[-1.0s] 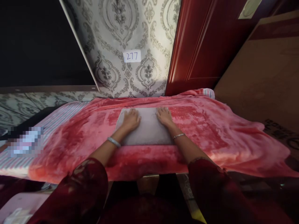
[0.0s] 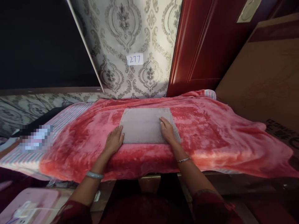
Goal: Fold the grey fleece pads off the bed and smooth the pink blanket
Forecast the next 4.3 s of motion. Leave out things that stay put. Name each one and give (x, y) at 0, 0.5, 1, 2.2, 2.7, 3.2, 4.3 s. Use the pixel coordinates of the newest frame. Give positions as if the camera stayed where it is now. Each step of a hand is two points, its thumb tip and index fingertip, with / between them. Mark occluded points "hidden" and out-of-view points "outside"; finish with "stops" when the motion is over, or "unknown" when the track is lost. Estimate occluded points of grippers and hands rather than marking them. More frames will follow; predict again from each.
grey fleece pad: (148, 126) (148, 126) (145, 124) (146, 134) (145, 131) stops
left hand: (122, 134)/(122, 127) (123, 123)/(121, 122) (127, 121)/(125, 116) (124, 126)/(118, 117) (123, 122)/(117, 113) (160, 115)/(162, 109) (127, 117)/(127, 114)
right hand: (162, 122)/(158, 118) (176, 127)/(175, 123) (171, 125)/(171, 118) (175, 129)/(174, 124) (171, 123)/(171, 115) (174, 104)/(171, 100) (172, 107)/(171, 106)

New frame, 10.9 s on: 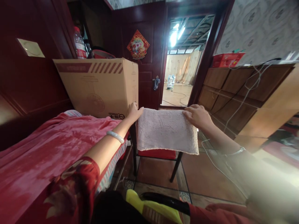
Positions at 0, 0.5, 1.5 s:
left hand: (147, 108)/(143, 103) (161, 132)/(160, 112) (147, 132)/(151, 112)
right hand: (181, 112)/(181, 110) (170, 129)/(166, 111) (180, 133)/(177, 113)

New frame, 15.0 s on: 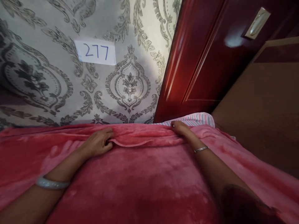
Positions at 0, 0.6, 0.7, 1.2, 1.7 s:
left hand: (110, 142)/(110, 144) (110, 140)/(109, 142) (110, 139)/(109, 140) (98, 132)/(100, 130) (94, 128)/(95, 129)
right hand: (172, 127)/(171, 127) (168, 121)/(165, 120) (162, 124)/(160, 125) (154, 129)/(151, 125) (153, 131)/(150, 129)

